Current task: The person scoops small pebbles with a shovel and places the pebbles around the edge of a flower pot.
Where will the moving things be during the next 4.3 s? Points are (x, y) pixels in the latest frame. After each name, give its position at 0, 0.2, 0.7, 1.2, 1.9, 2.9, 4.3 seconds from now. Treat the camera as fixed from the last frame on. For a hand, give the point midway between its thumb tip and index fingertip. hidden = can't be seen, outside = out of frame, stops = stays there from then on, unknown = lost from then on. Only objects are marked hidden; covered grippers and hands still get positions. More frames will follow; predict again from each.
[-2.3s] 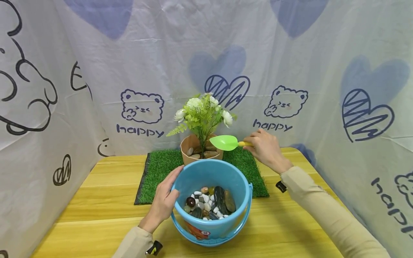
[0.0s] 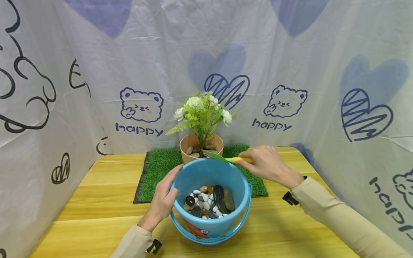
green toy shovel with yellow handle: (221, 158) (218, 157) (225, 183) (228, 199) hidden (223, 185) (217, 178)
rounded brown stone: (229, 200) (229, 200) (229, 200) hidden hidden (218, 180) (206, 173)
right hand: (233, 160) (233, 162) (236, 181) (234, 187) (224, 179) (231, 183) (230, 177)

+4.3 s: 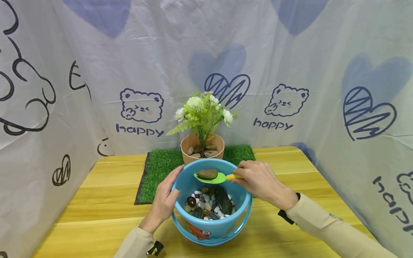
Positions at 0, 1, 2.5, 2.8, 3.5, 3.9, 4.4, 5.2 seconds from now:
green toy shovel with yellow handle: (218, 178) (218, 179) (220, 168) (220, 158) (217, 149) (215, 148) (214, 149) (215, 144)
rounded brown stone: (207, 173) (205, 175) (207, 161) (209, 152) (207, 145) (203, 148) (198, 155) (198, 155)
right hand: (231, 178) (231, 176) (234, 164) (235, 155) (228, 147) (223, 146) (222, 145) (226, 141)

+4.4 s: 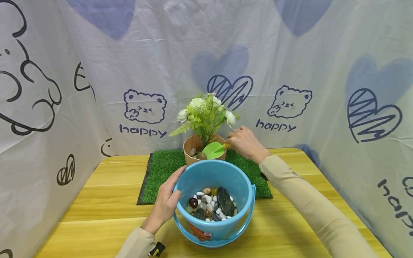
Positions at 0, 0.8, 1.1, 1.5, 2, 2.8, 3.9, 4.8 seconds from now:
green toy shovel with yellow handle: (216, 150) (218, 145) (218, 147) (218, 149) (217, 158) (215, 178) (215, 193) (211, 194)
glossy dark red pebble: (193, 203) (193, 203) (193, 203) (193, 203) (193, 203) (193, 203) (204, 189) (205, 189)
right hand: (224, 146) (229, 142) (231, 146) (232, 149) (233, 159) (231, 175) (228, 189) (218, 183)

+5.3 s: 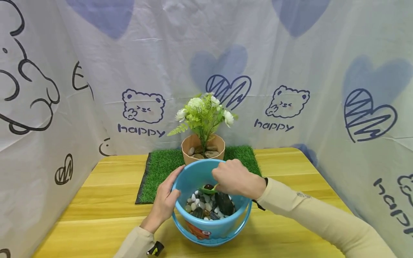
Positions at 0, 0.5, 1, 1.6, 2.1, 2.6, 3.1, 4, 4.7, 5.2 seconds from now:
green toy shovel with yellow handle: (210, 191) (216, 187) (215, 185) (209, 178) (208, 179) (214, 177) (219, 162) (218, 154) (218, 152) (217, 158)
glossy dark red pebble: (208, 187) (207, 186) (202, 185) (191, 177) (192, 180) (199, 176) (211, 161) (212, 152) hidden hidden
right hand: (218, 182) (229, 182) (227, 180) (224, 174) (225, 174) (229, 173) (233, 161) (230, 154) (230, 153) (231, 158)

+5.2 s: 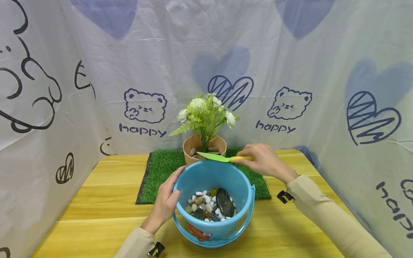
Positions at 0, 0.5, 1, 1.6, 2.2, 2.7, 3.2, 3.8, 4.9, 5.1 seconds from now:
green toy shovel with yellow handle: (219, 158) (217, 169) (215, 187) (220, 211) (224, 212) (213, 206) (210, 204) (207, 196) (207, 193) (207, 189)
dark gray oval stone: (199, 214) (199, 214) (199, 214) (199, 214) (198, 212) (195, 208) (192, 205) (193, 197) (189, 198) (188, 192)
right hand: (232, 159) (232, 169) (231, 181) (230, 198) (231, 199) (223, 195) (221, 192) (219, 187) (219, 183) (220, 180)

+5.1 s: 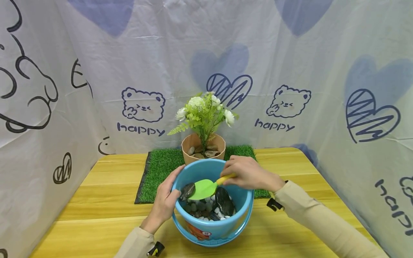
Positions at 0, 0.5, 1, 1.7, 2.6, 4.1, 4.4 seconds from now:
green toy shovel with yellow handle: (206, 188) (207, 188) (207, 188) (207, 189) (210, 180) (220, 151) (216, 149)
dark gray oval stone: (187, 191) (187, 190) (187, 191) (188, 191) (191, 180) (207, 151) (203, 150)
right hand: (219, 180) (220, 179) (220, 179) (220, 180) (225, 174) (230, 150) (224, 148)

